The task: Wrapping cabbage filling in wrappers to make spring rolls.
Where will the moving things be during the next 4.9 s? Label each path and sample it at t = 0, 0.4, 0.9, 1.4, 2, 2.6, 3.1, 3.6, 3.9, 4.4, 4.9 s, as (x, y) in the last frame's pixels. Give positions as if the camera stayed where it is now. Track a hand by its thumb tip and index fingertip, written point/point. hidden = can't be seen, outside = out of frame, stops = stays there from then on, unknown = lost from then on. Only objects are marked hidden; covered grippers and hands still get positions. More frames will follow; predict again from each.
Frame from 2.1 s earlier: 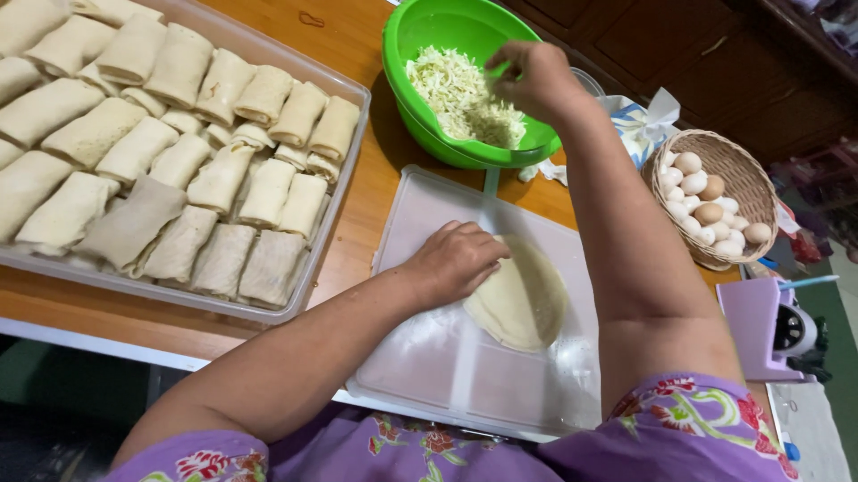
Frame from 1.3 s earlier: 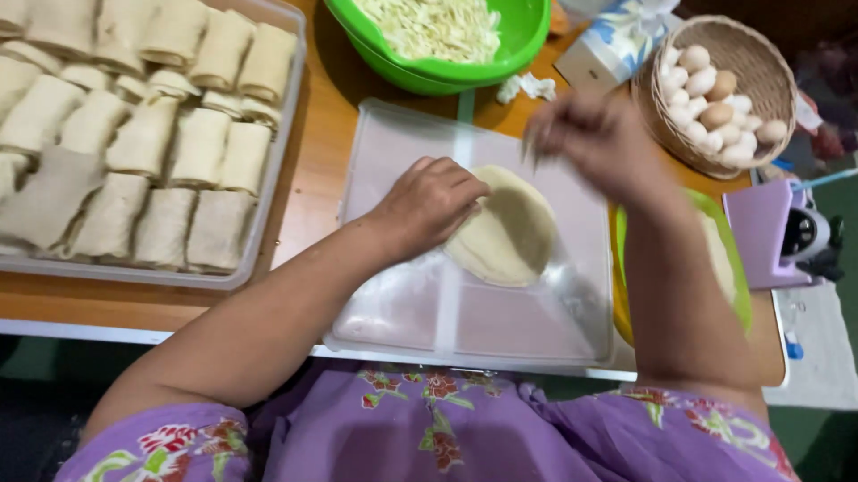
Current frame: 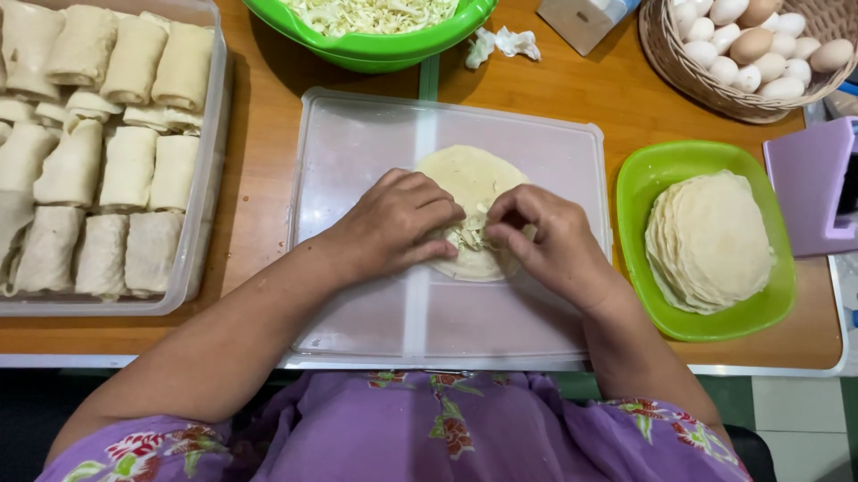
round spring roll wrapper: (472, 213) (472, 213) (472, 213) (472, 213) (472, 212) (467, 196) (471, 195) (470, 210) (478, 211) (472, 203) (473, 202)
pinch of shredded cabbage: (471, 233) (470, 231) (474, 234) (471, 235) (474, 230) (473, 215) (471, 223) (468, 231) (481, 228) (473, 230) hidden
left hand: (454, 255)/(459, 220) (452, 246)/(456, 224) (453, 232)/(453, 221) (452, 232)/(450, 220) (445, 241)/(460, 226) (456, 238)/(459, 222) (459, 227)/(464, 206) (461, 227)/(457, 215) (460, 252)/(464, 231) (455, 266)/(456, 246) (463, 224)/(455, 216)
right hand: (491, 228)/(496, 216) (482, 230)/(485, 223) (498, 232)/(484, 220) (494, 236)/(483, 222) (471, 279)/(470, 269) (478, 230)/(487, 202) (491, 220)/(485, 203) (489, 233)/(496, 209) (484, 289)/(488, 269) (481, 262)/(494, 242) (498, 233)/(502, 220)

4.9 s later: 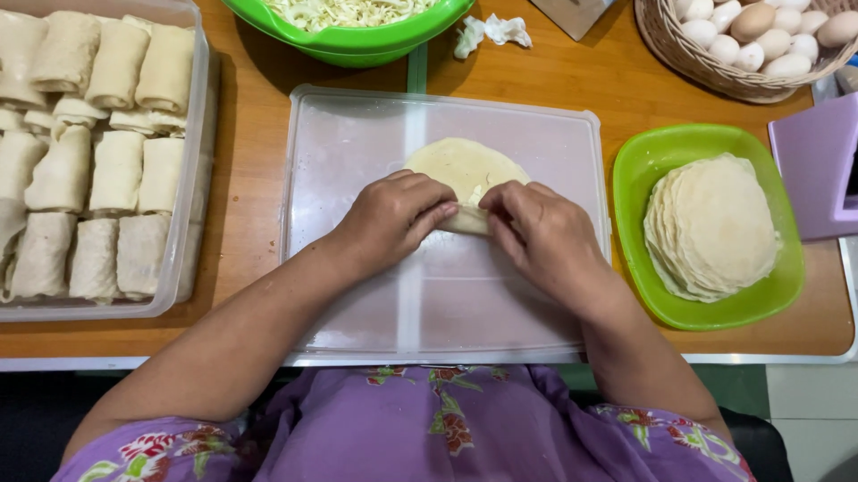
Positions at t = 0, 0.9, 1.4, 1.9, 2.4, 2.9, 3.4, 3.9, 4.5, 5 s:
round spring roll wrapper: (464, 190) (472, 189) (470, 185) (470, 184) (471, 185) (464, 184) (460, 185) (454, 181) stops
left hand: (453, 213)/(446, 206) (448, 191)/(453, 173) (471, 278)/(494, 219) (477, 278)/(494, 223) (469, 270)/(493, 227) (471, 276)/(489, 221) (474, 280)/(488, 225) (471, 255)/(481, 204) (462, 233)/(477, 179) (448, 228)/(478, 185)
right hand: (489, 220)/(491, 207) (491, 212)/(489, 206) (520, 214)/(524, 198) (514, 249)/(526, 222) (544, 226)/(533, 213) (521, 247)/(513, 227) (513, 231)/(515, 222) (497, 232)/(492, 220) (482, 242)/(475, 222) (479, 225)/(481, 189)

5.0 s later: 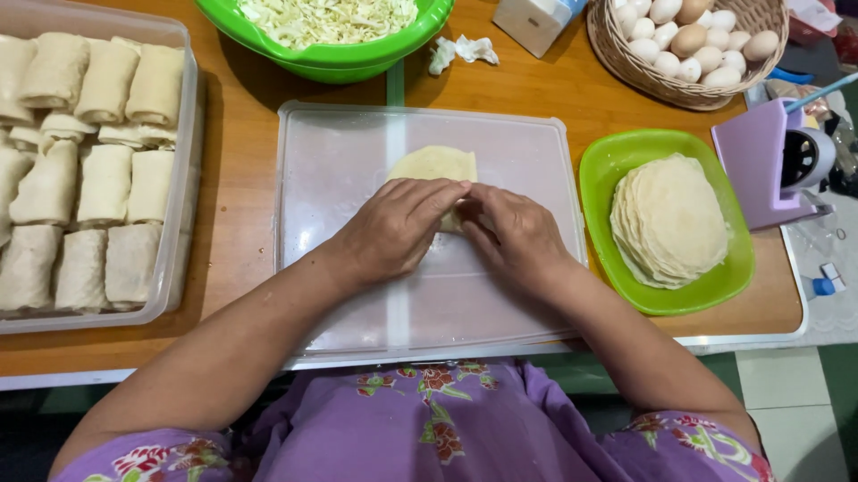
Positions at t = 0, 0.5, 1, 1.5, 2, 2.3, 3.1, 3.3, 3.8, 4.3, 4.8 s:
round spring roll wrapper: (438, 181) (437, 187) (433, 188) (421, 186) (413, 201) (417, 194) (452, 187) (445, 183) (459, 184) (444, 187) (448, 185)
left hand: (437, 226)/(463, 183) (447, 249)/(473, 228) (448, 247)/(457, 231) (444, 263)/(469, 227) (451, 270)/(459, 233) (454, 268)/(457, 227) (456, 273)/(464, 218) (449, 266)/(460, 217) (440, 231)/(440, 197) (397, 219)/(388, 196) (400, 212)/(391, 203)
right hand: (465, 223)/(466, 188) (477, 222)/(483, 186) (472, 215)/(463, 195) (455, 195)/(444, 181) (398, 188)/(381, 179) (409, 186)/(403, 177) (461, 184)/(459, 165) (469, 200)/(466, 184) (465, 225)/(465, 216) (457, 231)/(451, 205) (446, 239)/(439, 213)

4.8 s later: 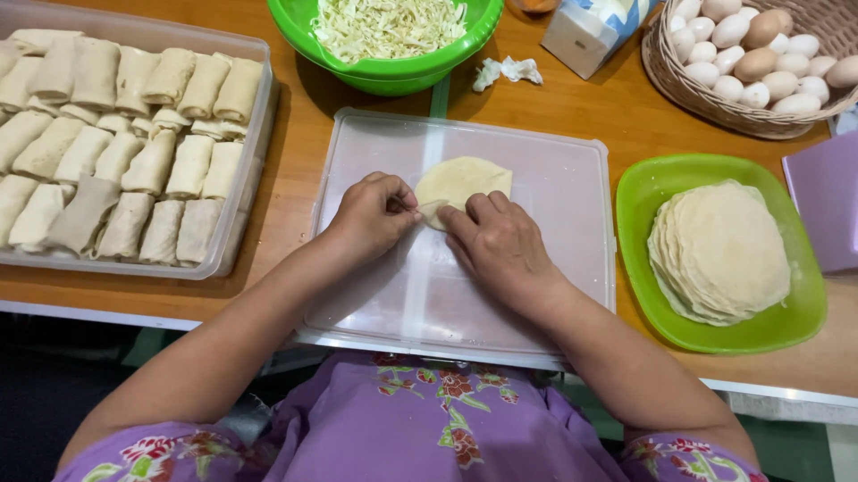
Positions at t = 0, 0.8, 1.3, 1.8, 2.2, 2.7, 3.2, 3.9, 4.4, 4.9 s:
round spring roll wrapper: (457, 191) (464, 186) (466, 198) (479, 202) (478, 199) (476, 199) (468, 200) (465, 191) (462, 197) (466, 200)
left hand: (417, 217)/(409, 209) (434, 214)/(432, 179) (445, 209)/(449, 173) (470, 221)/(487, 194) (473, 234)/(493, 201) (470, 224)/(489, 194) (448, 220)/(455, 204) (453, 231)/(461, 205) (455, 176)/(451, 150) (455, 170)/(452, 163)
right hand: (449, 239)/(442, 214) (445, 235)/(444, 210) (483, 219)/(472, 180) (490, 213)/(484, 171) (491, 217)/(476, 176) (484, 204)/(489, 173) (481, 198)/(487, 174) (471, 204)/(465, 179) (447, 233)/(447, 220) (449, 251)/(452, 232)

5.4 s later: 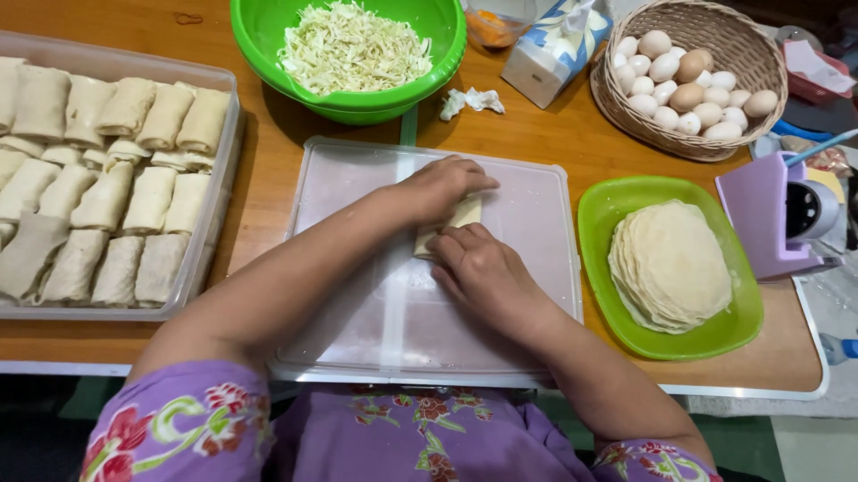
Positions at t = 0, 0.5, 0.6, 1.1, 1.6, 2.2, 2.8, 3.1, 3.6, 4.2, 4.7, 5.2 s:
left hand: (454, 203)/(494, 182) (472, 195)/(481, 195) (473, 193)/(482, 191) (423, 241)/(429, 226) (427, 260)/(434, 233) (436, 213)/(443, 197) (431, 207)/(439, 181) (438, 236)/(446, 213) (431, 221)/(447, 201) (440, 232)/(443, 213) (439, 192)/(440, 185) (441, 230)/(452, 204)
right hand: (436, 273)/(435, 250) (440, 269)/(438, 247) (441, 269)/(438, 247) (444, 265)/(442, 242) (449, 272)/(445, 242) (461, 219)/(451, 200) (477, 210)/(470, 195) (458, 239)/(455, 217) (460, 228)/(459, 210) (460, 235)/(461, 210) (468, 206)/(468, 200) (465, 234)/(463, 206)

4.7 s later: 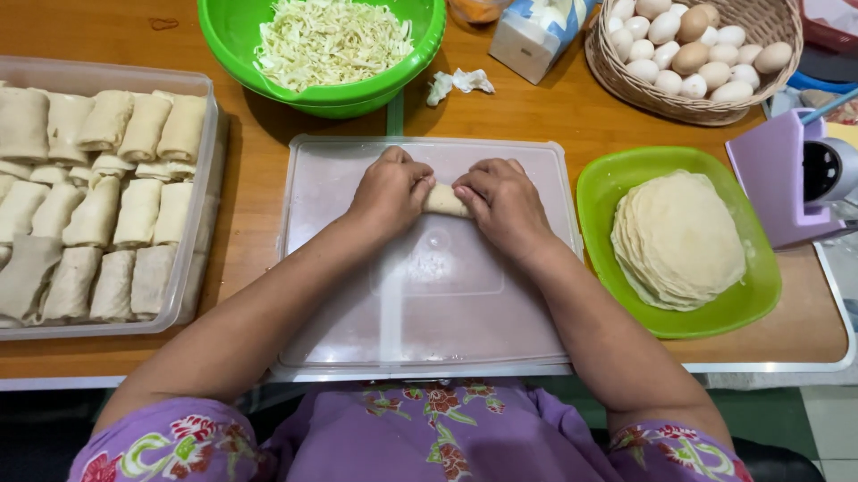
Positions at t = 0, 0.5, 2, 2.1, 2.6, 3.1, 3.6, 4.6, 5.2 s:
round spring roll wrapper: (445, 199) (445, 203) (460, 214) (459, 207) (446, 184) (165, 77) (186, 99) hidden (261, 120)
left hand: (431, 181)/(432, 174) (434, 220)/(444, 192) (442, 220)/(442, 213) (451, 215)/(444, 206) (449, 186)/(444, 178) (170, 71)/(177, 75) (181, 81)/(179, 100) (173, 65)/(149, 44) (586, 202)/(605, 166)
right hand: (460, 194)/(460, 187) (459, 222)/(454, 194) (483, 175)/(477, 164) (484, 175)/(477, 163) (482, 175)/(476, 161) (479, 177)/(474, 163) (474, 182)/(469, 172) (466, 186)/(463, 178) (722, 147)/(719, 134)

